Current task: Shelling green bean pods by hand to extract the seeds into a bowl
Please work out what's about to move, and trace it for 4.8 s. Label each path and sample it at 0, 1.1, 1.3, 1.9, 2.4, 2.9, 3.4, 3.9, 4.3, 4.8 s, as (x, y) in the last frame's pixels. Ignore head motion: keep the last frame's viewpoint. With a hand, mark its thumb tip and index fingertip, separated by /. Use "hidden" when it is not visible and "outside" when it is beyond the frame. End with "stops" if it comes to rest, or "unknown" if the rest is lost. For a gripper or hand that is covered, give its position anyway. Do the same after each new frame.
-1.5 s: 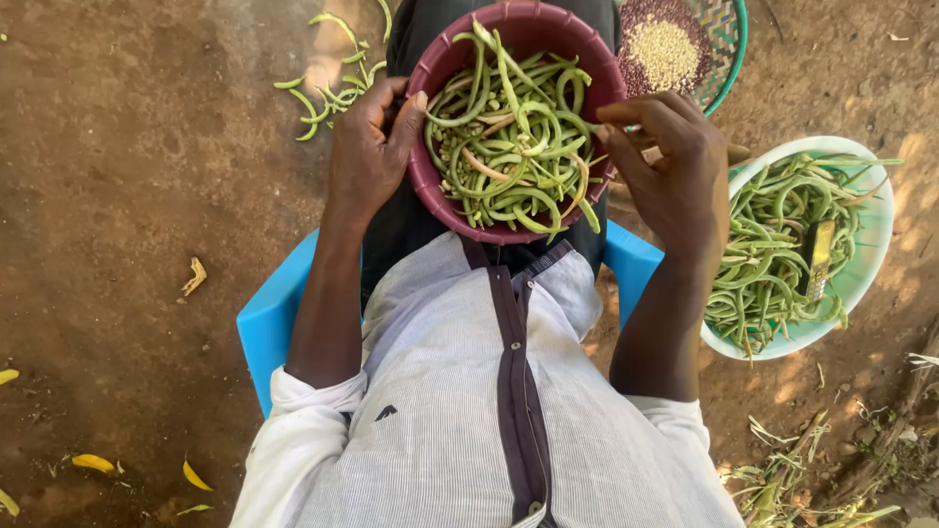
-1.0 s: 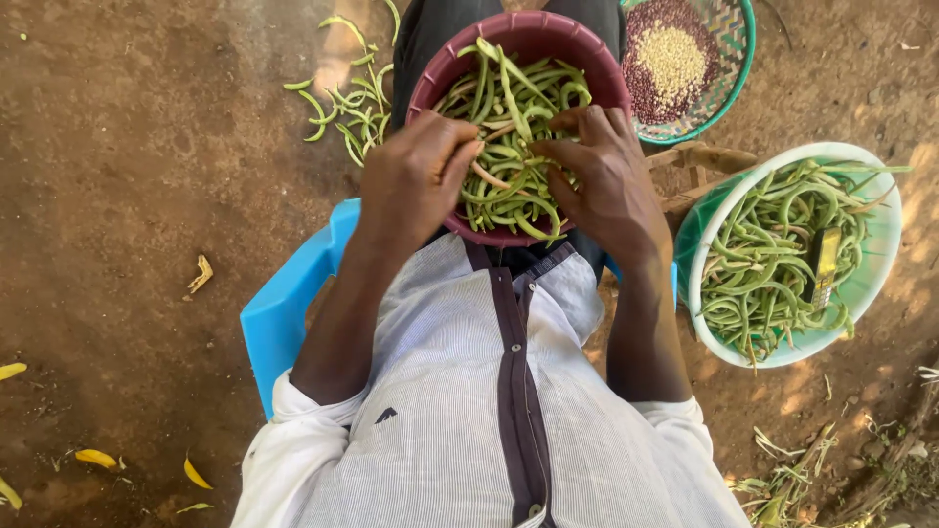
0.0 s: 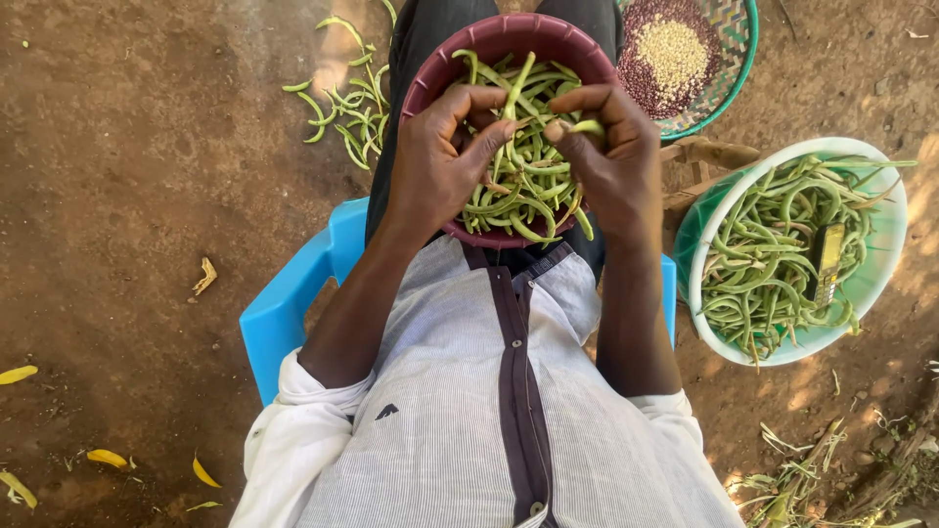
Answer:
bunch of green bean pods: (584, 128) (526, 117) (518, 115) (614, 82) (570, 139) (545, 124) (669, 130) (700, 125) (610, 145) (598, 142)
left hand: (513, 127)/(510, 101) (462, 110)/(473, 93) (462, 119)/(476, 105) (487, 131)/(463, 116) (478, 126)/(462, 122) (533, 158)/(523, 145) (469, 149)/(493, 143) (497, 136)/(504, 127) (461, 120)/(460, 124) (500, 153)/(485, 139)
right hand: (546, 129)/(555, 111) (505, 126)/(512, 88) (508, 131)/(524, 105) (589, 79)/(587, 65) (526, 149)/(530, 134) (530, 129)/(531, 152) (677, 109)/(635, 126) (673, 119)/(660, 131) (575, 134)/(579, 126) (562, 143)/(568, 122)

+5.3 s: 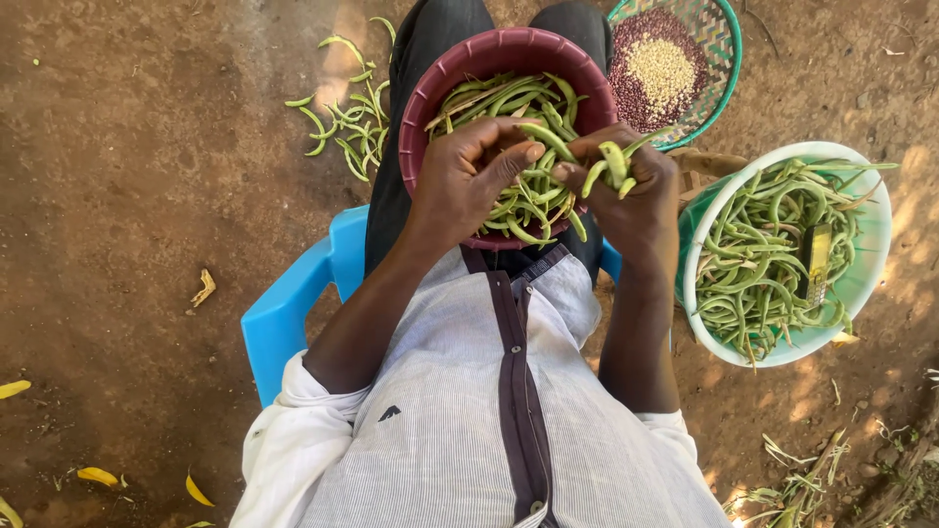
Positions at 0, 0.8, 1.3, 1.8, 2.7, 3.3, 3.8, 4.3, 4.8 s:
bunch of green bean pods: (612, 164) (595, 171) (590, 171) (571, 179) (556, 172) (553, 188) (576, 174) (574, 177) (568, 176)
green bean pod: (546, 138) (528, 146) (529, 137) (525, 141) (522, 143) (519, 144) (523, 140) (525, 149) (535, 142)
left hand: (539, 141)/(542, 132) (539, 138)/(547, 130) (531, 132)/(533, 119) (523, 111)/(536, 135) (565, 142)/(553, 134) (516, 107)/(533, 144) (526, 116)/(529, 135) (523, 121)/(535, 127) (541, 108)/(553, 131)
right hand: (549, 167)/(560, 154) (546, 158)/(538, 148) (536, 155)/(537, 138) (519, 160)/(522, 145) (538, 166)/(547, 173) (522, 173)/(517, 159) (527, 174)/(537, 150) (525, 163)/(524, 149) (537, 153)/(537, 140)

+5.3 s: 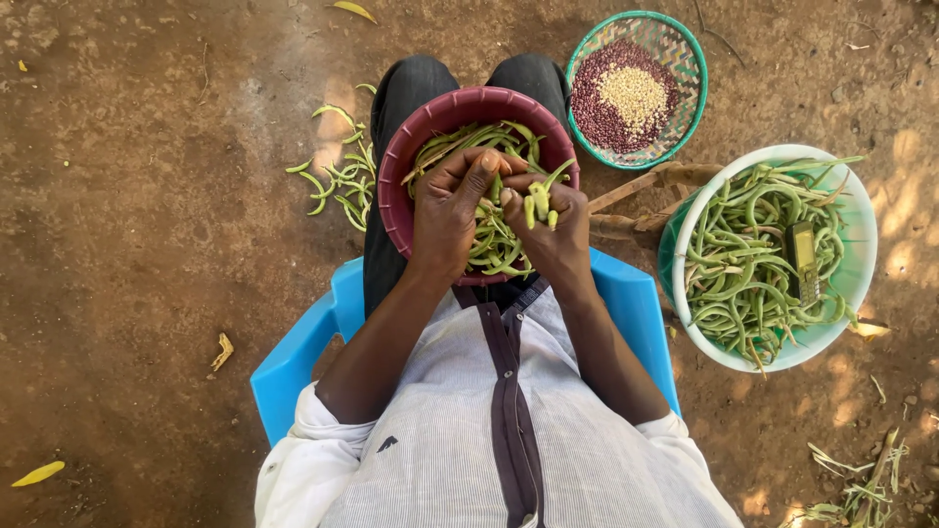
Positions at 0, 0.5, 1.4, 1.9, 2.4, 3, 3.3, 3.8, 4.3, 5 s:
bunch of green bean pods: (538, 202) (528, 204) (533, 194) (549, 180) (540, 181) (536, 188) (539, 196) (552, 189) stops
green bean pod: (496, 186) (497, 179) (498, 167) (501, 173) (497, 161) (495, 171) (500, 173) stops
left hand: (497, 154)/(510, 175) (493, 157)/(507, 168) (498, 169)/(501, 166) (487, 166)/(498, 157) (492, 159)/(501, 151) (486, 153)/(491, 149) (490, 162)/(494, 164) (495, 168)/(505, 167) (493, 170)/(504, 159) (488, 171)/(494, 153)
right hand: (502, 195)/(497, 186) (501, 187)/(492, 187) (514, 173)/(505, 172) (523, 167)/(510, 167) (506, 173)/(507, 168) (501, 176)/(500, 176) (503, 182)/(499, 182) (511, 178)/(506, 180) (509, 178)/(502, 178) (514, 182)/(510, 177)

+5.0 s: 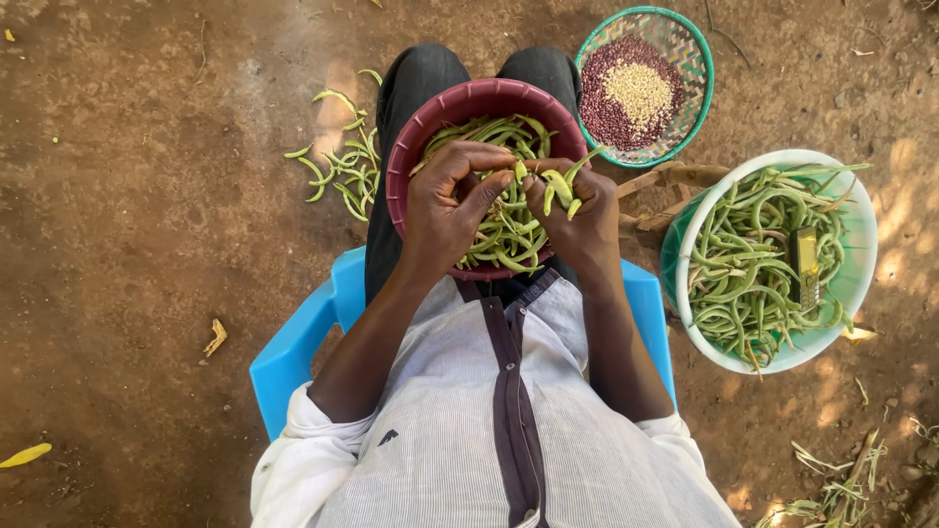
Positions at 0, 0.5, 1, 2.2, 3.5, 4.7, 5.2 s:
bunch of green bean pods: (559, 189) (557, 193) (588, 170) (635, 152) (543, 195) (534, 205) (541, 207)
green bean pod: (519, 170) (466, 156) hidden hidden hidden hidden hidden
green bean pod: hidden hidden hidden (511, 202) (504, 153) (498, 158) (508, 164)
left hand: (506, 168)/(513, 150) (463, 158)/(474, 153) (307, 148)/(282, 121) (539, 203)/(547, 202) (494, 156)/(520, 144) (501, 151)/(507, 165) (515, 157)/(518, 174)
right hand: (529, 179)/(524, 173) (510, 192)/(506, 186) (552, 160)/(538, 142) (623, 122)/(584, 117) (510, 190)/(511, 165) (511, 204)/(512, 174) (522, 206)/(523, 180)

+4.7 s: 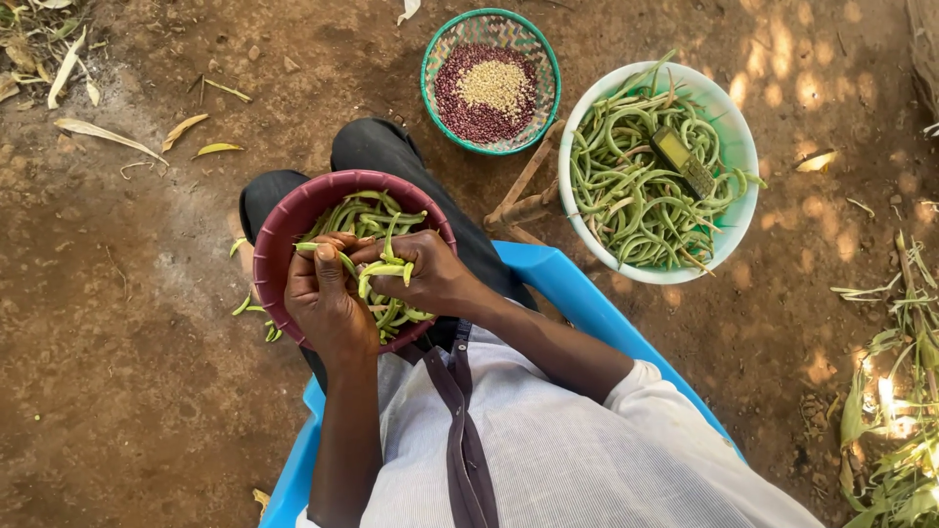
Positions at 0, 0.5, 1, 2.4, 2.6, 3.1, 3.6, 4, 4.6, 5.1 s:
bunch of green bean pods: (384, 267) (392, 265) (388, 260) (391, 257) (393, 257) (388, 254) (377, 270) (378, 254) (356, 277) (359, 274)
green bean pod: (326, 251) (335, 251) (330, 251) (339, 266) (344, 266) (346, 265) (340, 250) (338, 244) (328, 253) (328, 256)
left hand: (321, 246)/(340, 250) (332, 246)/(351, 254) (332, 245)/(346, 248) (307, 253)/(324, 250) (315, 252)/(330, 252) (316, 249)/(330, 248) (360, 249)/(351, 255) (347, 246)/(345, 242) (334, 260)/(333, 245) (332, 264)/(332, 250)
right hand: (364, 278)/(347, 255) (375, 274)/(361, 254) (369, 273)/(355, 251) (355, 263)/(343, 252) (362, 266)/(352, 255) (364, 262)/(353, 254) (347, 266)/(345, 255) (359, 252)/(353, 244) (341, 277)/(341, 254) (346, 279)/(340, 252)

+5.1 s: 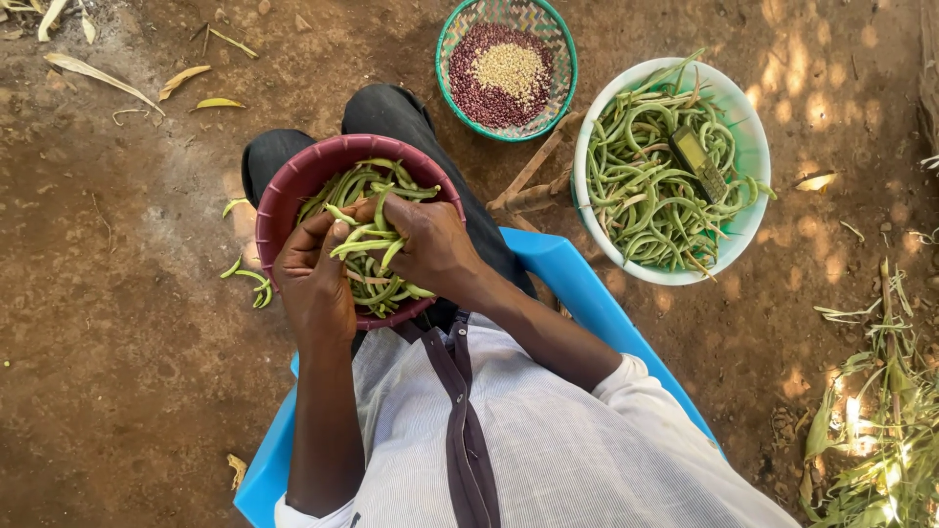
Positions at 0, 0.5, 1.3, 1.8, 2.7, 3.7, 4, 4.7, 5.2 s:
bunch of green bean pods: (371, 238) (399, 200) (399, 235) (405, 238) (442, 214) (424, 222) (413, 200) (395, 226) (435, 203)
green bean pod: (340, 216) (344, 204) (339, 212) (325, 215) (358, 221) (233, 244) (153, 291) hidden hidden
long green bean pod: hidden hidden hidden hidden hidden hidden hidden (368, 228) (287, 257)
left hand: (344, 224)/(344, 211) (334, 218)/(335, 205) (328, 209)/(337, 208) (341, 222)/(345, 217) (379, 245)/(380, 233) (277, 266)/(282, 260) (188, 302)/(181, 309) (358, 236)/(354, 221) (231, 245)/(254, 233)
right hand: (358, 241)/(354, 213) (359, 210)/(354, 205) (378, 241)/(364, 221) (380, 244)/(368, 229) (400, 232)/(394, 218) (382, 237)/(375, 216) (397, 205)/(376, 206) (362, 255)/(357, 229) (398, 210)/(394, 219)

